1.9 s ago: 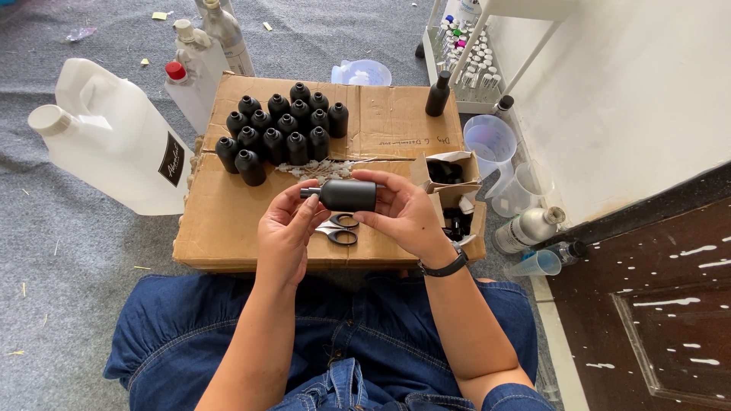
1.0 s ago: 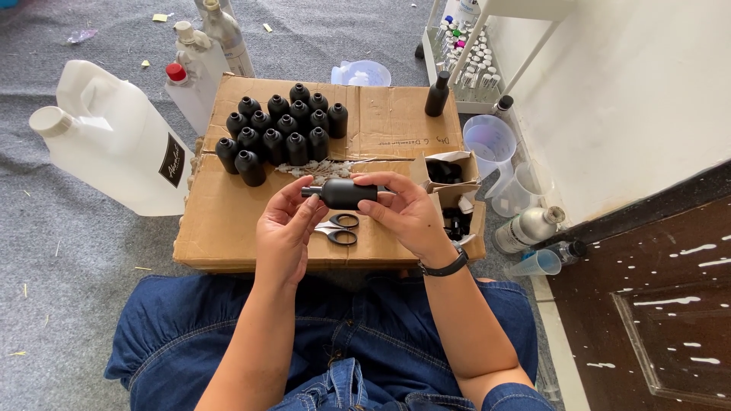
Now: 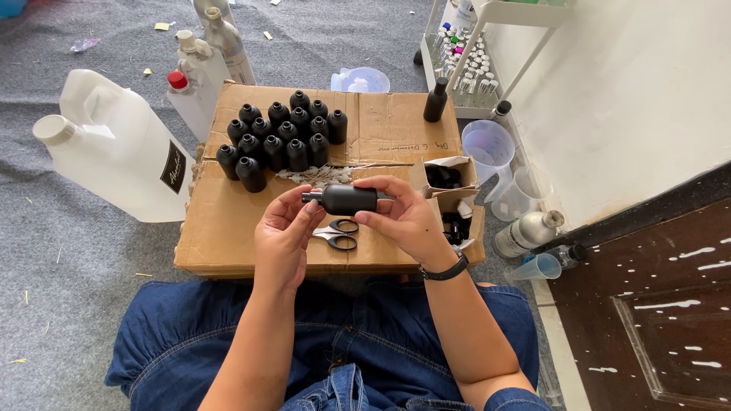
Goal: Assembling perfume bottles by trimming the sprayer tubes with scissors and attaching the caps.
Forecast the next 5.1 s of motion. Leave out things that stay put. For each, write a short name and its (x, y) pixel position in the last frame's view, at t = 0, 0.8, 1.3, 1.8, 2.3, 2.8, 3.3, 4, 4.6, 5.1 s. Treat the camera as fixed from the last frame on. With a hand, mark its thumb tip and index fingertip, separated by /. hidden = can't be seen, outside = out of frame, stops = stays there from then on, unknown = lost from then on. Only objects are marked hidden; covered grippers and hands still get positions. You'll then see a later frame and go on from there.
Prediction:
black perfume bottle with sprayer: (345, 200) (344, 201) (345, 199) (347, 198) (340, 197) (333, 188) (345, 181) (347, 176) (341, 170) (344, 177)
left hand: (311, 205)/(305, 187) (311, 204)/(304, 185) (313, 206)/(307, 188) (313, 203)/(306, 184) (307, 191)/(300, 175) (309, 172)/(312, 155) (330, 164)/(324, 147) (337, 166)/(330, 146) (343, 179)/(330, 135) (351, 215)/(345, 181)
right hand: (357, 218)/(358, 182) (354, 225)/(357, 183) (360, 211)/(360, 181) (360, 213)/(363, 174) (340, 225)/(350, 183) (328, 222)/(333, 185) (333, 209)/(338, 186) (344, 181)/(347, 151) (346, 173)/(347, 150) (323, 182)/(349, 155)

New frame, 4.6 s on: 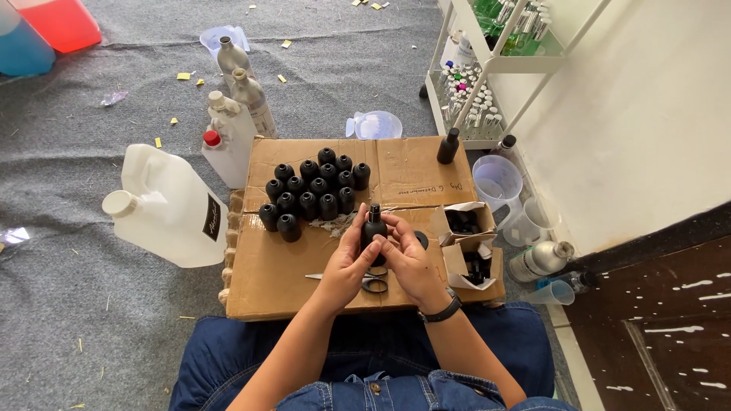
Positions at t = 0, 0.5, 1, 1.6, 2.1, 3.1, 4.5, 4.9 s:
black perfume bottle with sprayer: (375, 234) (377, 239) (376, 243) (381, 243) (389, 242) (397, 255) (393, 266) (390, 267)
left hand: (379, 245)/(364, 204) (384, 272)/(376, 239) (366, 268)/(367, 237) (380, 279)/(375, 238) (373, 265)/(363, 248) (291, 222)/(317, 206) (279, 225)/(307, 205) (284, 225)/(310, 206)
right hand: (379, 236)/(378, 214) (361, 247)/(381, 220) (367, 250)/(386, 200) (368, 245)/(386, 197) (379, 241)/(396, 192) (386, 254)/(395, 209) (379, 268)/(390, 223) (377, 267)/(385, 226)

